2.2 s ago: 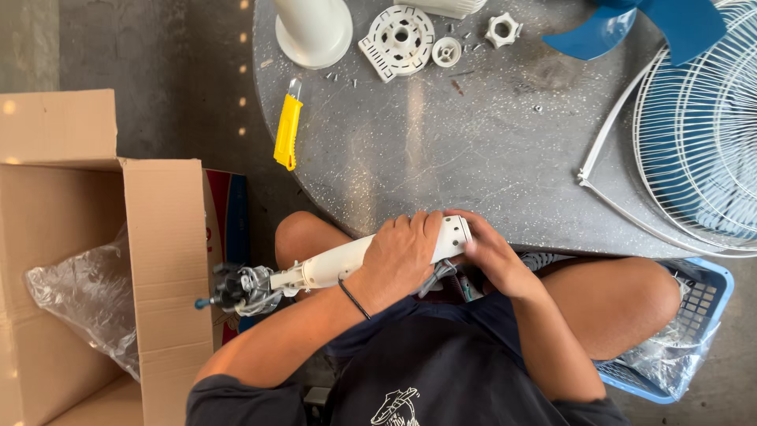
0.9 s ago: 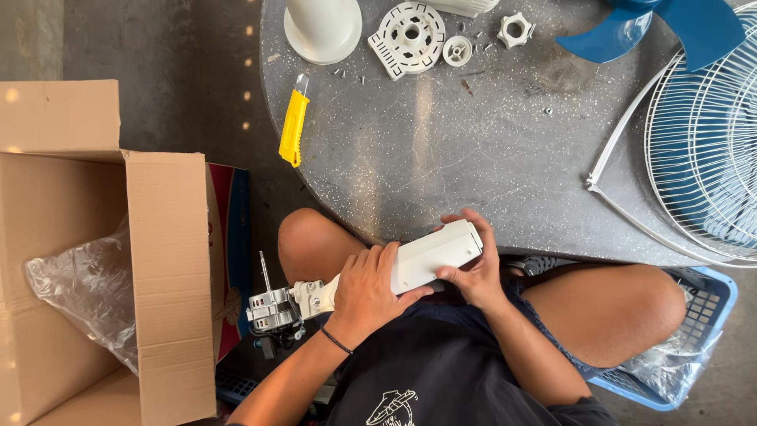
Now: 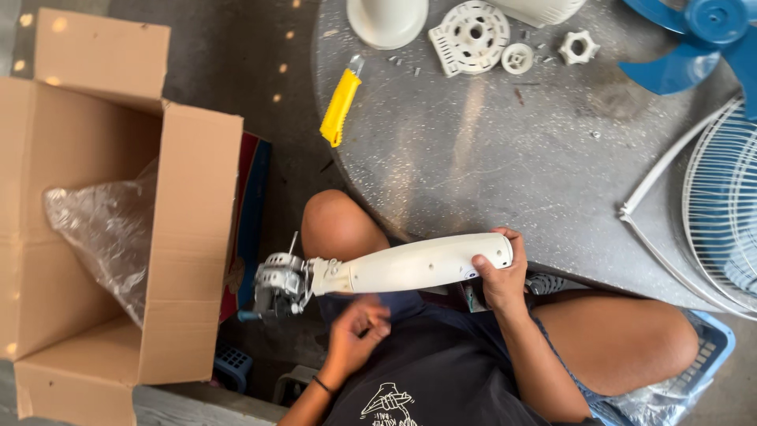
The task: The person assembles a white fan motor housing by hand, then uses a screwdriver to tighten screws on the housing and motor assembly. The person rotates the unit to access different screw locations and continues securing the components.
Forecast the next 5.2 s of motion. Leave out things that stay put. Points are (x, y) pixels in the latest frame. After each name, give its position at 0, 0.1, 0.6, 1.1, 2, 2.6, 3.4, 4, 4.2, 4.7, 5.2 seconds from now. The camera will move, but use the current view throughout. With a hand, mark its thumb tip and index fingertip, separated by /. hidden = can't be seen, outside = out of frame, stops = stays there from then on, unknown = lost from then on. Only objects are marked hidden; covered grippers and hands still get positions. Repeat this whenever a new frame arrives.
white fan housing with motor: (384, 270) (379, 268) (358, 246) (372, 216) (364, 263) (360, 313) (340, 312) (341, 313) (339, 324) (344, 317) (338, 304)
left hand: (389, 327)/(380, 307) (371, 312)/(357, 281) (349, 249)/(340, 216) (345, 196)/(335, 180) (384, 277)/(356, 224) (406, 328)/(376, 282) (350, 352)/(321, 290) (348, 352)/(317, 294) (346, 359)/(318, 306) (353, 357)/(330, 308) (366, 351)/(341, 303)
right hand: (477, 256)/(495, 229) (481, 244)/(487, 230) (480, 233)/(443, 258) (473, 278)/(493, 216) (496, 283)/(487, 231) (452, 292)/(449, 239) (565, 291)/(481, 250) (520, 279)/(474, 243) (558, 300)/(480, 258) (540, 264)/(484, 259) (496, 220)/(469, 232)

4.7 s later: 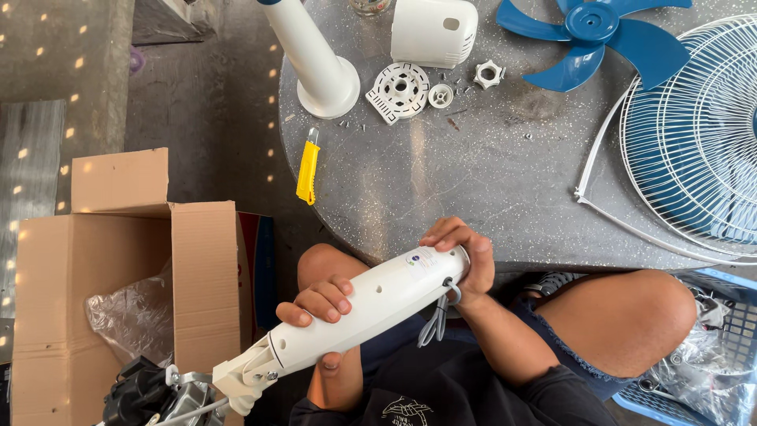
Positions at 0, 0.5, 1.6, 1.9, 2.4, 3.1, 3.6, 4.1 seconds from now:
white fan housing with motor: (322, 325) (315, 315) (319, 320) (315, 319) (319, 322) (302, 328) (282, 331) (274, 294)
left hand: (335, 358)/(307, 318) (340, 346)/(310, 308) (342, 351)/(302, 320) (341, 347)/(303, 315) (346, 346)/(305, 315) (317, 361)/(283, 327) (300, 366)/(264, 331) (273, 326)/(256, 281)
right hand: (484, 242)/(441, 253) (440, 217)/(425, 235) (428, 247)/(426, 244) (420, 259)/(426, 245) (420, 252)/(421, 246) (414, 275)/(415, 262) (433, 268)/(425, 259) (410, 269)/(395, 229)

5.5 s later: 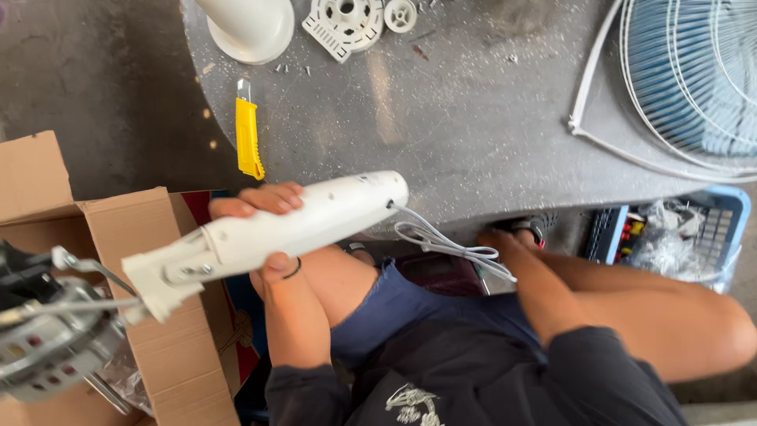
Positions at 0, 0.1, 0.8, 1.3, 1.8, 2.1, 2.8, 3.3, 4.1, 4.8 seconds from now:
white fan housing with motor: (266, 231) (261, 229) (267, 221) (312, 197) (333, 222) (311, 194) (252, 162) (245, 171) (252, 170) (263, 168)
green-handled screwdriver: hidden hidden (509, 266) (469, 97) (469, 144) (499, 124) (503, 161) (456, 173) (452, 176) (443, 177)
left hand: (286, 259)/(248, 209) (291, 259)/(251, 212) (294, 245)/(264, 199) (346, 213)/(326, 168) (367, 257)/(350, 201) (320, 196)/(283, 171) (271, 178)/(237, 140) (260, 194)/(219, 154) (284, 188)/(246, 147) (292, 187)/(254, 145)
right hand: (481, 262)/(482, 258) (470, 265)/(472, 254) (544, 264)/(529, 249) (487, 139)/(471, 105) (456, 190)/(452, 169) (456, 178)/(465, 140) (522, 181)/(523, 155) (479, 190)/(470, 170) (478, 191)/(464, 174) (474, 193)/(455, 170)

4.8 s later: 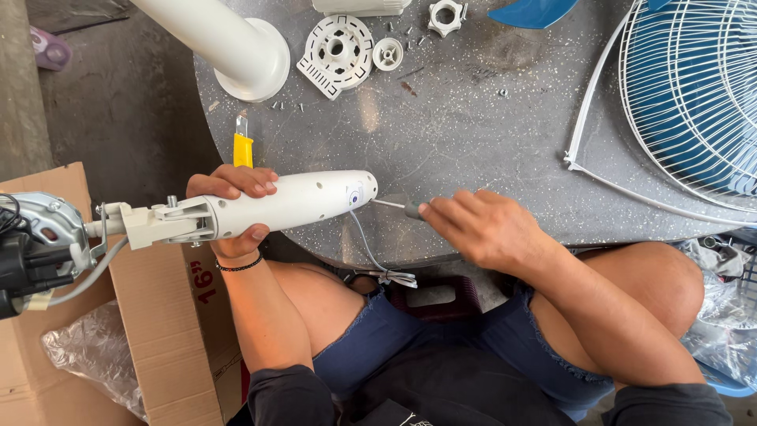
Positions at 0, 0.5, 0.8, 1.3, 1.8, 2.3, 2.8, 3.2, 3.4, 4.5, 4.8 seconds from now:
white fan housing with motor: (237, 211) (244, 203) (248, 202) (249, 200) (250, 201) (264, 199) (292, 170) (297, 133) (299, 133) (305, 133) (312, 127)
green-handled screwdriver: (416, 209) (426, 206) (426, 206) (426, 209) (427, 209) (431, 202) (449, 179) (455, 172) stops
left hand: (264, 227)/(230, 190) (271, 219)/(238, 181) (281, 214)/(246, 178) (283, 210)/(247, 172) (285, 209)/(249, 173) (314, 215)/(264, 165) (353, 167)/(311, 135) (357, 139)/(322, 109) (358, 136)/(322, 107) (363, 140)/(329, 109) (370, 136)/(351, 116)
right hand: (449, 225)/(426, 204) (441, 220)/(447, 202) (438, 224)/(452, 203) (436, 228)/(446, 201) (440, 231)/(444, 199) (440, 218)/(447, 193) (464, 195)/(469, 173) (470, 184)/(472, 160) (468, 182)/(474, 159) (474, 185)/(475, 163) (477, 182)/(459, 146)

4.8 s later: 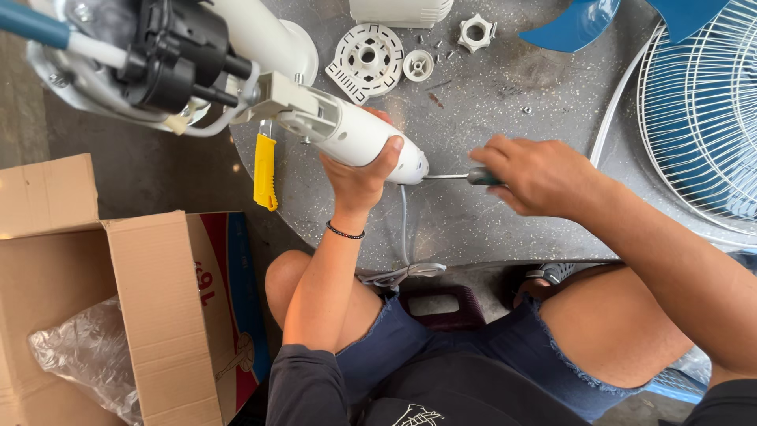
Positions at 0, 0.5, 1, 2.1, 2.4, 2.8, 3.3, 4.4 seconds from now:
white fan housing with motor: (341, 130) (331, 126) (342, 129) (273, 165) (335, 191) (343, 224) (342, 232) (290, 217)
green-handled screwdriver: (477, 176) (472, 171) (474, 176) (515, 178) (518, 187) stops
left hand: (397, 141)/(379, 122) (385, 134)/(368, 117) (394, 140)/(373, 119) (300, 149)/(302, 139) (400, 197)/(375, 162) (368, 232)/(344, 193) (380, 252)/(334, 204) (303, 214)/(273, 192)
right hand: (494, 191)/(478, 155) (500, 178)/(469, 160) (476, 193)/(469, 168) (489, 198)/(498, 147) (430, 244)/(436, 176) (449, 231)/(454, 196) (423, 264)/(424, 210) (350, 107)/(357, 102)

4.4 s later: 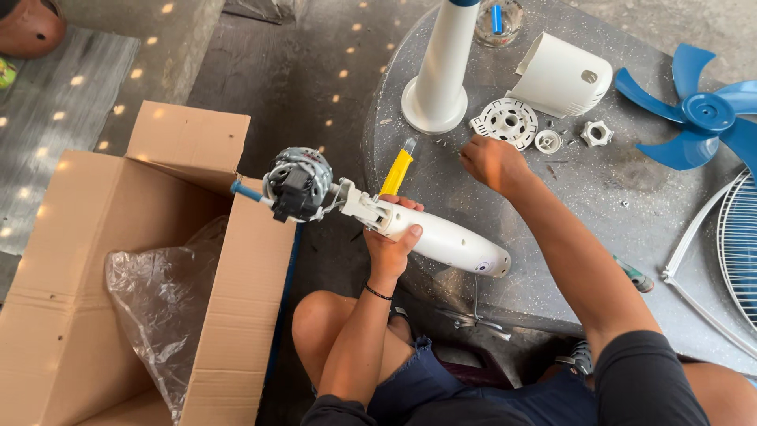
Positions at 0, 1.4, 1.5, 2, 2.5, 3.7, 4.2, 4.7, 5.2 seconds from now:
white fan housing with motor: (405, 226) (424, 205) (426, 206) (428, 210) (424, 208) (411, 213) (404, 213) stops
green-handled screwdriver: (632, 275) (632, 275) (632, 275) (632, 275) (632, 275) (621, 255) (558, 308) (527, 279) (523, 263)
left hand: (419, 228)/(398, 201) (450, 218)/(418, 190) (450, 217)/(419, 189) (448, 222)/(414, 187) (444, 216)/(409, 187) (428, 223)/(405, 190) (410, 205)/(388, 188) stops
right hand: (464, 159)/(469, 157) (436, 230)/(434, 220) (441, 227)/(439, 217) (498, 247)/(502, 241) (489, 238)/(489, 233) (624, 280)/(636, 252) (576, 336)/(582, 309) (540, 309)/(539, 281) (538, 298)/(533, 271)

